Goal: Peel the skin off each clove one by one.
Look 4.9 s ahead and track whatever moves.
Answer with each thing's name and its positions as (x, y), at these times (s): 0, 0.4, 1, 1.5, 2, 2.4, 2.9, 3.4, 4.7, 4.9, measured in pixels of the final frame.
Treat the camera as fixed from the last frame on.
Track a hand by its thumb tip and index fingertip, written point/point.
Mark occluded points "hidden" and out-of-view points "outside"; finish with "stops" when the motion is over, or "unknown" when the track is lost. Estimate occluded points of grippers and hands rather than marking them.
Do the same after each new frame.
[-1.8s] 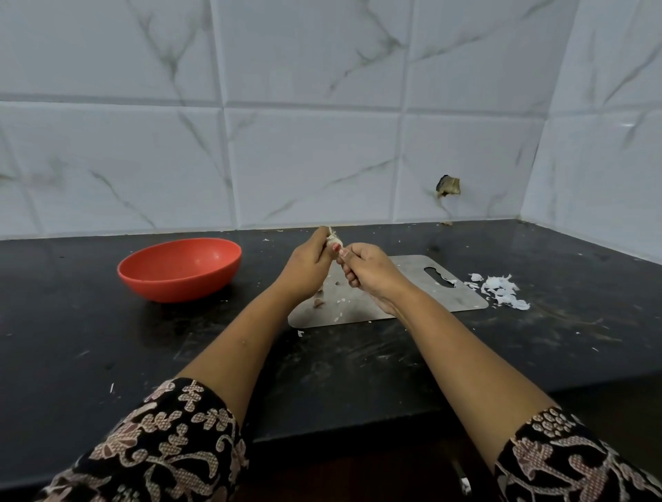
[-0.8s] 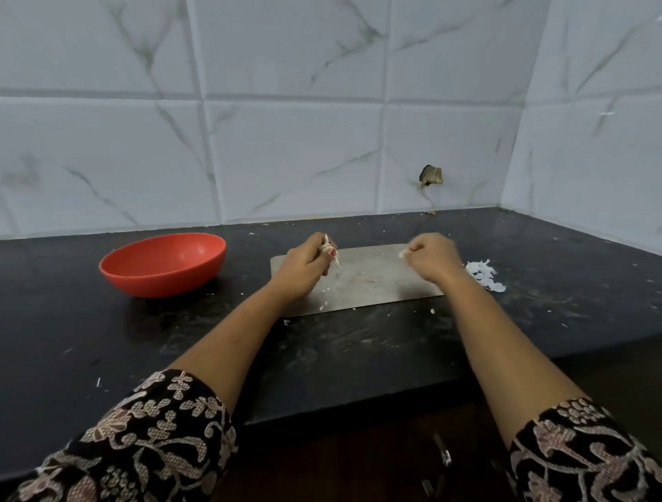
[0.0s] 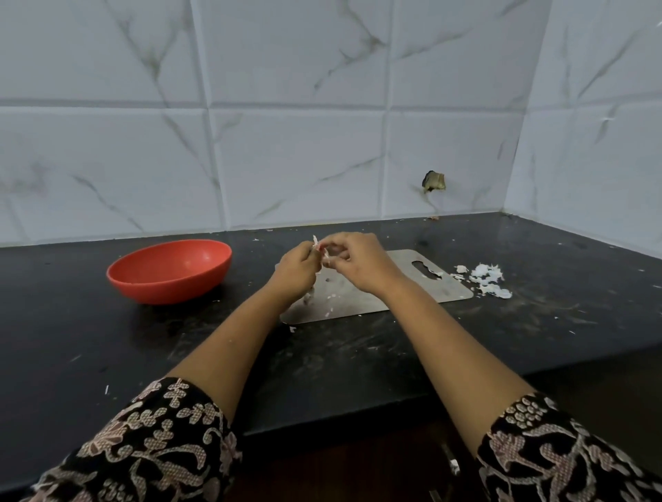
partial garlic bulb: (318, 248) (306, 247) (308, 246) (311, 250) (322, 248) (326, 246) (327, 253) (328, 253) (320, 267) (318, 281)
left hand: (317, 244)/(323, 261) (313, 242)/(313, 263) (315, 239)/(311, 264) (315, 240)/(303, 260) (329, 247)/(332, 267) (335, 247)/(330, 263) (329, 254)/(326, 271) (330, 258)/(331, 270) (316, 268)/(311, 284) (307, 277)/(303, 287)
right hand: (325, 258)/(317, 244) (326, 255)/(313, 250) (324, 254)/(318, 253) (326, 254)/(321, 250) (333, 247)/(328, 254) (339, 243)/(332, 246) (339, 248)/(329, 244) (329, 253)/(324, 249) (339, 270)/(331, 274) (340, 274)/(334, 279)

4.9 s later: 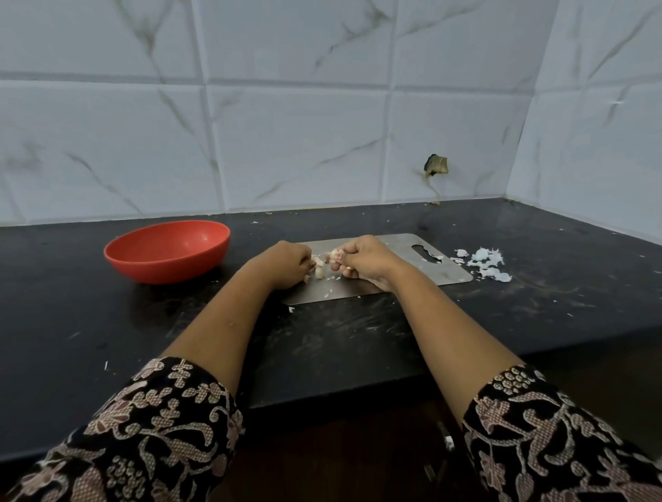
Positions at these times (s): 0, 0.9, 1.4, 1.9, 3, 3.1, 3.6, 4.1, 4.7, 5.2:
partial garlic bulb: (317, 262) (303, 257) (303, 257) (301, 254) (310, 249) (313, 245) (310, 238) (311, 240) (313, 247) (315, 245)
papery garlic skin: (337, 256) (480, 255) stops
left hand: (306, 259)/(301, 269) (374, 263)/(366, 265) (289, 252)/(297, 251) (295, 259)/(296, 253) (299, 252)/(307, 246) (307, 250)/(309, 247) (311, 244)/(310, 241) (313, 242)/(314, 241) (312, 247)/(314, 252) (307, 244)/(315, 256)
right hand: (339, 256)/(332, 262) (475, 244)/(480, 252) (388, 230)/(383, 235) (316, 256)/(303, 258) (317, 251)/(307, 247) (315, 250)/(312, 241) (318, 244)/(311, 240) (323, 243)/(314, 239) (319, 250)/(312, 250) (321, 247)/(310, 243)

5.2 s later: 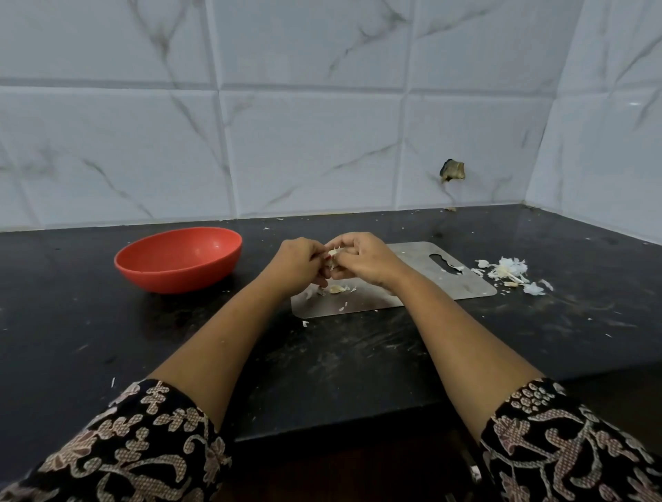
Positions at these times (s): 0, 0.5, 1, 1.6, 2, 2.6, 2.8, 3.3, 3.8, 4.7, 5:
partial garlic bulb: (331, 256) (333, 255) (333, 256) (333, 251) (333, 247) (330, 248) (324, 246) (344, 253) (319, 250) (315, 249) (319, 253)
left hand: (322, 254)/(330, 266) (322, 249)/(331, 264) (324, 254)/(326, 267) (329, 249)/(333, 266) (331, 247)/(333, 258) (333, 249)/(335, 251) (323, 246)/(327, 250) (346, 249)/(345, 255) (319, 245)/(322, 252) (313, 245)/(312, 258) (321, 252)/(314, 264)
right hand: (336, 256)/(324, 253) (337, 252)/(327, 254) (340, 255)/(325, 258) (334, 248)/(328, 254) (334, 245)/(319, 249) (337, 241)/(328, 243) (336, 243)/(331, 246) (450, 257)/(451, 263) (420, 244)/(407, 239) (317, 257)/(318, 270) (323, 256)/(318, 254)

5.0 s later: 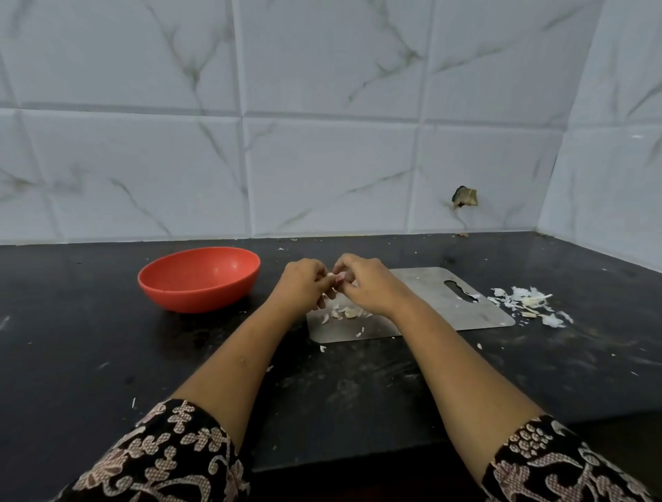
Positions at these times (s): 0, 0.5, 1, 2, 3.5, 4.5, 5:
left hand: (338, 275)/(330, 287) (327, 261)/(334, 280) (333, 266)/(337, 287) (339, 272)/(341, 294) (327, 281)/(324, 286) (322, 285)/(328, 281) (314, 289)/(320, 279)
right hand: (339, 279)/(334, 277) (336, 270)/(327, 266) (342, 273)/(332, 272) (340, 282)/(336, 279) (342, 275)/(331, 280) (348, 293)/(342, 286) (324, 318)/(322, 312)

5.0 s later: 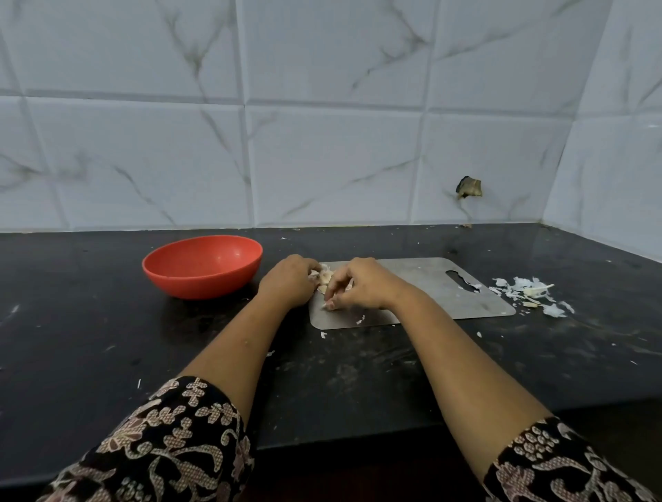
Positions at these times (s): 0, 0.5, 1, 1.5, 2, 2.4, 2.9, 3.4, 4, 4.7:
garlic clove: hidden hidden hidden hidden hidden hidden hidden (325, 276) (329, 277) (340, 257)
left hand: (316, 278)/(322, 268) (327, 283)/(327, 274) (331, 284)/(324, 277) (333, 258)/(340, 268) (339, 259)/(342, 275) (335, 259)/(333, 272) (329, 286)/(331, 276) (300, 269)/(310, 258) (317, 275)/(326, 269) (335, 256)/(334, 256)
right hand: (326, 307)/(323, 301) (331, 280)/(324, 271) (335, 276)/(327, 276) (344, 253)/(334, 256) (342, 260)/(337, 255) (341, 260)/(335, 258) (364, 269)/(344, 268) (340, 270)/(318, 265) (329, 280)/(327, 274) (339, 262)/(345, 262)

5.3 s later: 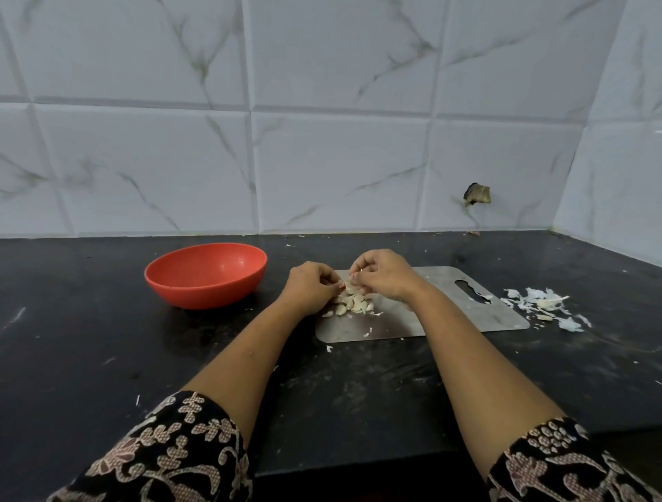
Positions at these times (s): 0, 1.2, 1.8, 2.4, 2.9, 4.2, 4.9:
garlic clove: hidden (354, 279) (361, 265) (362, 259) (358, 258) stops
left hand: (341, 285)/(339, 286) (317, 277)/(325, 276) (355, 262)/(359, 265) (343, 265)/(350, 259) (356, 253)/(350, 262) (343, 256)/(357, 252) (346, 255)/(358, 254)
right hand: (355, 278)/(352, 277) (356, 276)/(346, 282) (360, 260)/(359, 263) (364, 254)/(358, 271) (360, 252)/(354, 269) stops

